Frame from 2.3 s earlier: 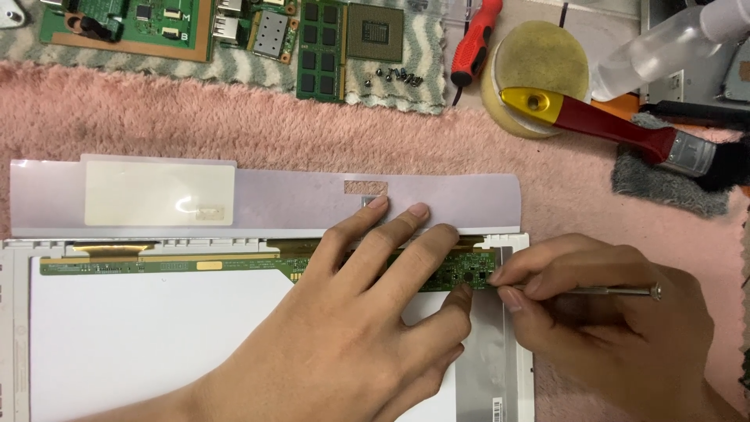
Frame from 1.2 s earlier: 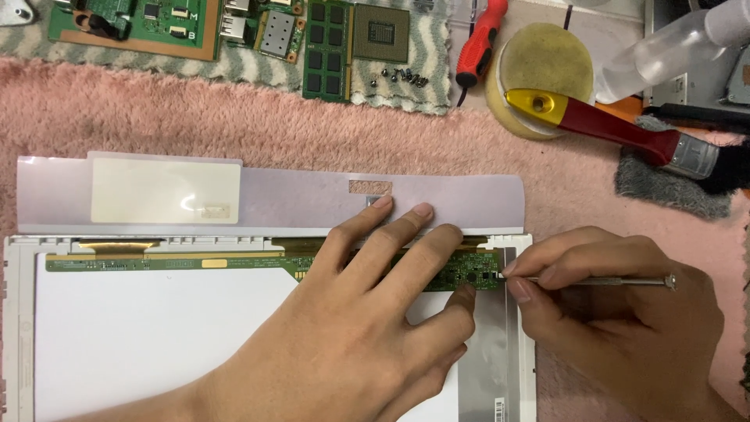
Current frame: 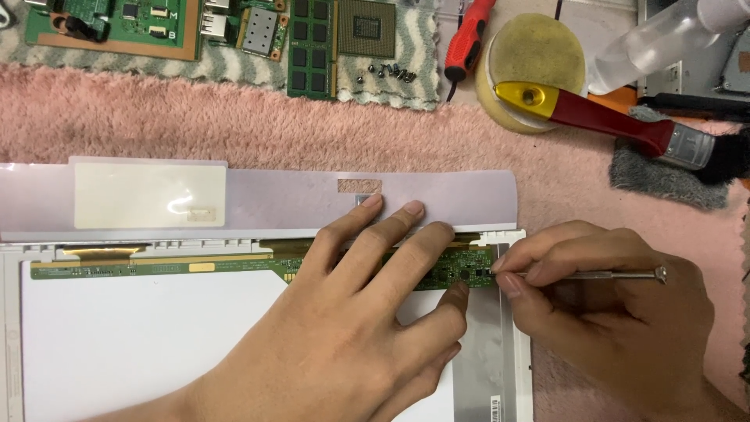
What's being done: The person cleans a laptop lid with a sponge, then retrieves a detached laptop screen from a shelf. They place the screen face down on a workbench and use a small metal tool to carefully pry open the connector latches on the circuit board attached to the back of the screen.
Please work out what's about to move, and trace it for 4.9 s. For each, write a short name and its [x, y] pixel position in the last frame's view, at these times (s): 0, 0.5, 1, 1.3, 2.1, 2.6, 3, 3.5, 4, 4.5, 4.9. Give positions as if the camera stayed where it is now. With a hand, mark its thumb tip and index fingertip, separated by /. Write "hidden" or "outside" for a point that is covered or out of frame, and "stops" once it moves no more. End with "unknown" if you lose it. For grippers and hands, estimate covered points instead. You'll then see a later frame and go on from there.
small silver precision screwdriver: [586, 274] [589, 273] [582, 275] [581, 277] [593, 273] [590, 276] [586, 286] [582, 288] [569, 296] [568, 297] [567, 283]
left hand: [457, 336]/[436, 315] [458, 336]/[438, 315] [457, 334]/[440, 312] [457, 337]/[438, 316] [457, 333]/[436, 317] [457, 332]/[437, 316] [456, 330]/[436, 318] [461, 338]/[440, 312] [471, 346]/[435, 309] stops
right hand: [504, 281]/[536, 278] [502, 274]/[535, 278] [496, 282]/[526, 280] [498, 285]/[529, 281] [508, 280]/[543, 276] [505, 280]/[539, 277] [501, 290]/[531, 284] [501, 291]/[530, 297] [490, 298]/[521, 302] [490, 296]/[519, 302] [496, 287]/[536, 264]

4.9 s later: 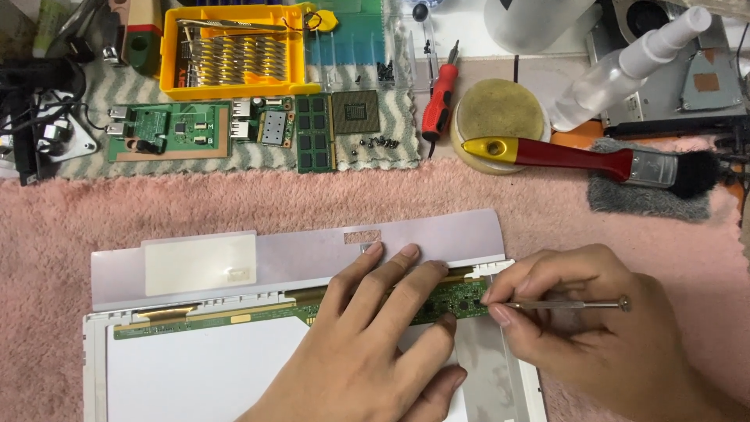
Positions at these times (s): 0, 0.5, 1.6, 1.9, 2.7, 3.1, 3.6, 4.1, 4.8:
small silver precision screwdriver: [558, 305] [552, 315] [554, 308] [558, 305] [564, 318] [565, 331] [566, 332] [562, 339] [546, 317]
left hand: [467, 369]/[431, 344] [466, 367]/[430, 342] [460, 363]/[431, 338] [449, 348]/[425, 340] [453, 342]/[428, 343] [455, 333]/[436, 341] [458, 332]/[441, 336] [459, 334]/[438, 339] [457, 359]/[440, 339]
right hand: [497, 314]/[527, 290] [497, 322]/[502, 303] [499, 311]/[530, 335] [502, 310]/[534, 339] [500, 317]/[540, 344] [500, 337]/[539, 343] [495, 335]/[535, 320] [494, 332]/[538, 304] [495, 330]/[517, 291]

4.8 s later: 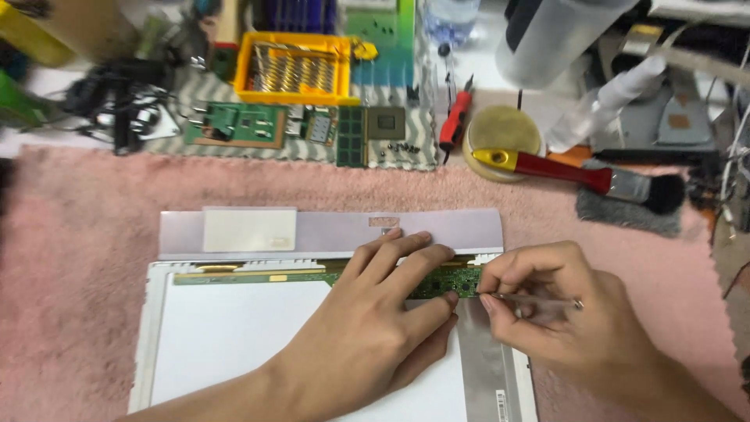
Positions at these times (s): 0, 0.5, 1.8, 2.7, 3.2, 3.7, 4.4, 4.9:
small silver precision screwdriver: [533, 300] [523, 282] [556, 299] [548, 295] stops
left hand: [456, 319]/[443, 305] [450, 343]/[454, 305] [434, 289]/[444, 286] [440, 285]/[442, 289] [441, 294]/[448, 289] [448, 311]/[450, 289] [446, 328]/[448, 292] [446, 324]/[447, 292]
right hand: [490, 313]/[510, 276] [488, 305]/[491, 273] [495, 296]/[531, 293] [487, 301]/[530, 294] stops

